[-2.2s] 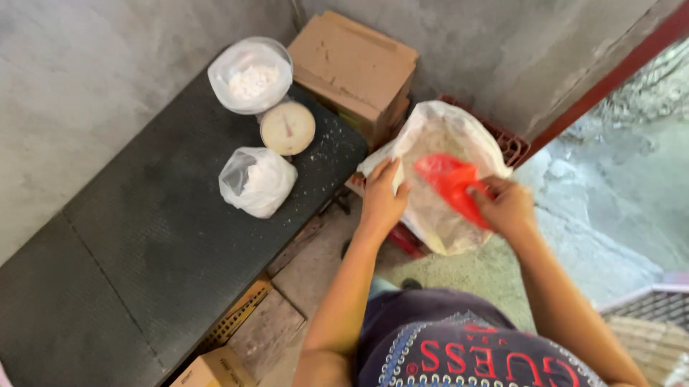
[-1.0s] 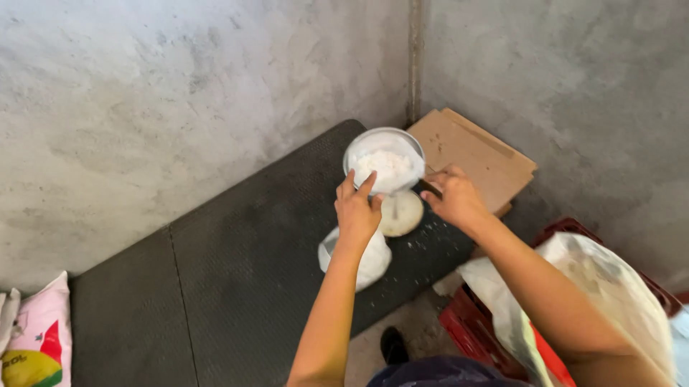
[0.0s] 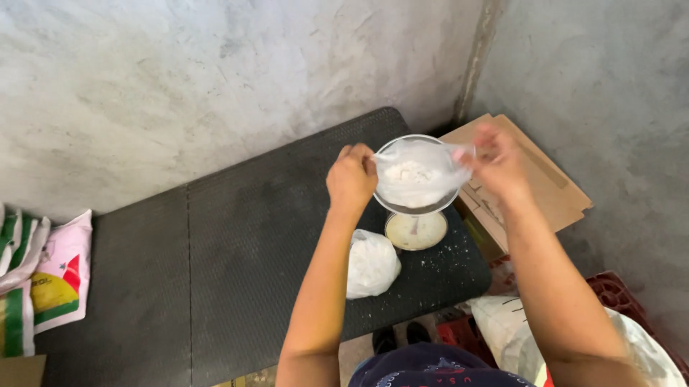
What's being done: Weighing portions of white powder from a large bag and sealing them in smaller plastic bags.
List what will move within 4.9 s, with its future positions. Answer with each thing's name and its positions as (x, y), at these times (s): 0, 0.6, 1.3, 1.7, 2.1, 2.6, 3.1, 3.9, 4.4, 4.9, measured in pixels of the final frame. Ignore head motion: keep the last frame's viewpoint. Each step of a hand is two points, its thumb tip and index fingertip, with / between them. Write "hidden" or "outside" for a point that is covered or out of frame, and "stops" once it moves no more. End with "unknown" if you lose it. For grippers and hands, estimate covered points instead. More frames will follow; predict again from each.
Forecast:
small clear plastic bag of white powder: (416, 174) (412, 166) (412, 178) (418, 178) (418, 180) (413, 174) (458, 175) (412, 169) (416, 180) (412, 183)
left hand: (369, 160)/(370, 157) (423, 178)/(373, 125) (414, 158)/(407, 142) (414, 166)/(409, 157) (409, 166)/(408, 162) (407, 162)/(403, 158) (420, 151)/(422, 142) (407, 155)/(408, 155) (411, 161)/(410, 161) (408, 161)/(409, 160)
right hand: (462, 144)/(481, 124) (407, 124)/(398, 119) (391, 143)/(353, 138) (417, 171)/(431, 182) (428, 183)/(435, 185) (448, 166)/(444, 175) (428, 148)/(416, 146) (410, 170)/(413, 162) (420, 164)/(419, 163) (416, 166)/(418, 163)

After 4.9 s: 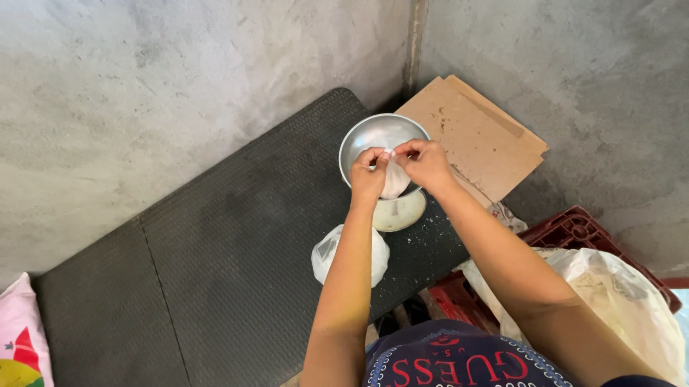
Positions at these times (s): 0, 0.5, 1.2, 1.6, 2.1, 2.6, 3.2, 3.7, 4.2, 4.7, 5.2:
small clear plastic bag of white powder: (393, 174) (399, 173) (399, 173) (350, 184) (223, 368) outside outside outside outside outside hidden
left hand: (386, 153)/(386, 151) (382, 160)/(383, 159) (382, 170)/(380, 167) (333, 192)/(330, 191) outside outside outside outside outside outside outside
right hand: (396, 156)/(396, 153) (395, 138)/(396, 143) (413, 156)/(406, 152) (362, 155)/(360, 153) (227, 326)/(222, 321) outside outside outside outside outside outside

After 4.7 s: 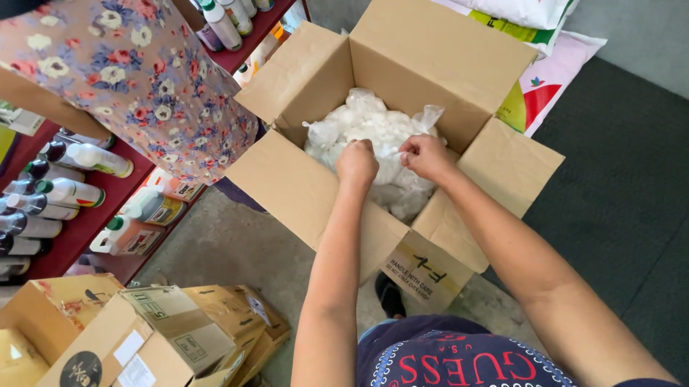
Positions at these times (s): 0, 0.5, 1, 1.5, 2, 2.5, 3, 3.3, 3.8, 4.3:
left hand: (366, 155)/(370, 152) (408, 170)/(407, 166) (571, 229)/(572, 217) outside outside outside outside outside outside outside
right hand: (403, 156)/(402, 154) (419, 170)/(421, 157) (577, 236)/(584, 219) outside outside outside outside outside outside outside

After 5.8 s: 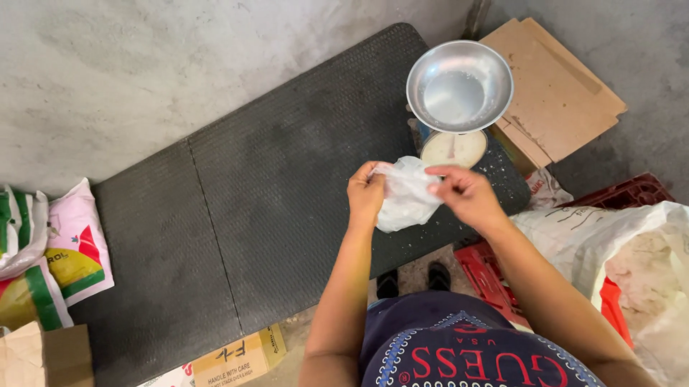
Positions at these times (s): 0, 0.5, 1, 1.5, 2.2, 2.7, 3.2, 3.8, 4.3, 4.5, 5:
small clear plastic bag: (409, 185) (414, 188) (432, 192) (464, 179) (443, 159) (442, 157) (456, 109) (447, 97) (443, 106) (447, 108) (464, 114)
left hand: (382, 175)/(390, 167) (380, 194)/(381, 184) (406, 194)/(402, 188) (450, 210)/(461, 187) (400, 169)/(413, 150) (413, 173)/(418, 153) (435, 116)/(432, 103) (424, 124)/(421, 100) (437, 132)/(433, 94) (442, 150)/(441, 106) (532, 183)/(551, 149)
right hand: (432, 190)/(428, 174) (451, 173)/(446, 175) (463, 180)/(456, 177) (472, 186)/(476, 161) (485, 172)/(482, 147) (482, 178)/(468, 143) (503, 129)/(484, 121) (488, 98)/(476, 79) (484, 107)/(459, 95) (485, 107)/(474, 96) (552, 172)/(557, 151)

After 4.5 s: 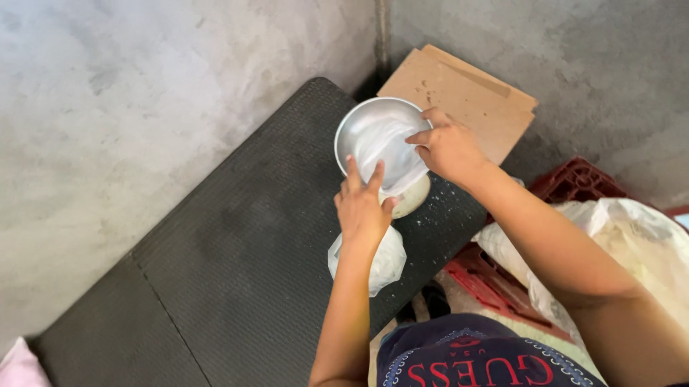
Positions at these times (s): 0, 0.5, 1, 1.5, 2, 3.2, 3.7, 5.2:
red plastic scoop: (602, 308) (602, 308) (602, 308) (601, 313) outside outside (664, 314) (636, 306)
small clear plastic bag: (386, 154) (404, 157) stops
large white sack of powder: (608, 269) (608, 269) (608, 269) (623, 294) (620, 289) (635, 276) (628, 293) (632, 294)
left hand: (395, 203)/(380, 163) (489, 221)/(496, 188) (650, 300)/(662, 266) (604, 307)/(577, 304) (593, 291)/(572, 289) (635, 278)/(619, 284) (600, 298)/(576, 300) (614, 304)/(585, 312)
right hand: (421, 151)/(408, 142) (503, 205)/(502, 185) outside (609, 331)/(618, 308) (679, 326)/(680, 321) outside (680, 327)/outside (650, 326)/(656, 320)

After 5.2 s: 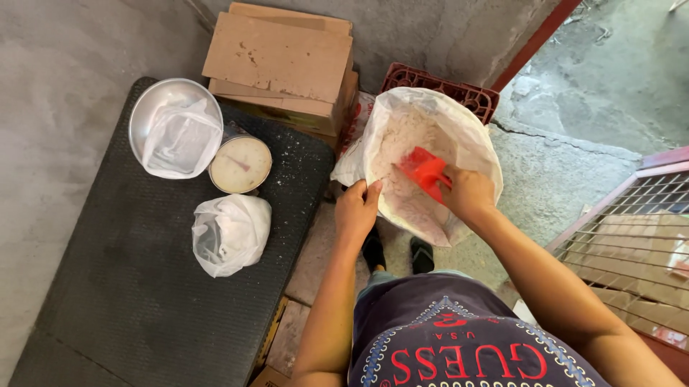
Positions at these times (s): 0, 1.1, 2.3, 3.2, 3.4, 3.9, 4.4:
red plastic scoop: (426, 173) (428, 181) (151, 158) (234, 160) (310, 166) (449, 194) (431, 203)
small clear plastic bag: (181, 139) (181, 139) (155, 148) (163, 137) stops
large white sack of powder: (427, 164) (423, 163) (403, 168) (403, 168) (403, 168) (403, 168) (409, 163)
left hand: (380, 183)/(369, 199) (375, 195)/(369, 207) (145, 179)/(126, 162) (152, 208)/(145, 200) (244, 203)/(238, 194) (374, 220)/(357, 211) (390, 220)/(377, 229)
right hand: (439, 185)/(445, 177) (447, 193)/(453, 183) (161, 159)/(159, 141) (250, 156)/(261, 148) (331, 164)/(341, 160) (463, 199)/(472, 185) (446, 211)/(448, 199)

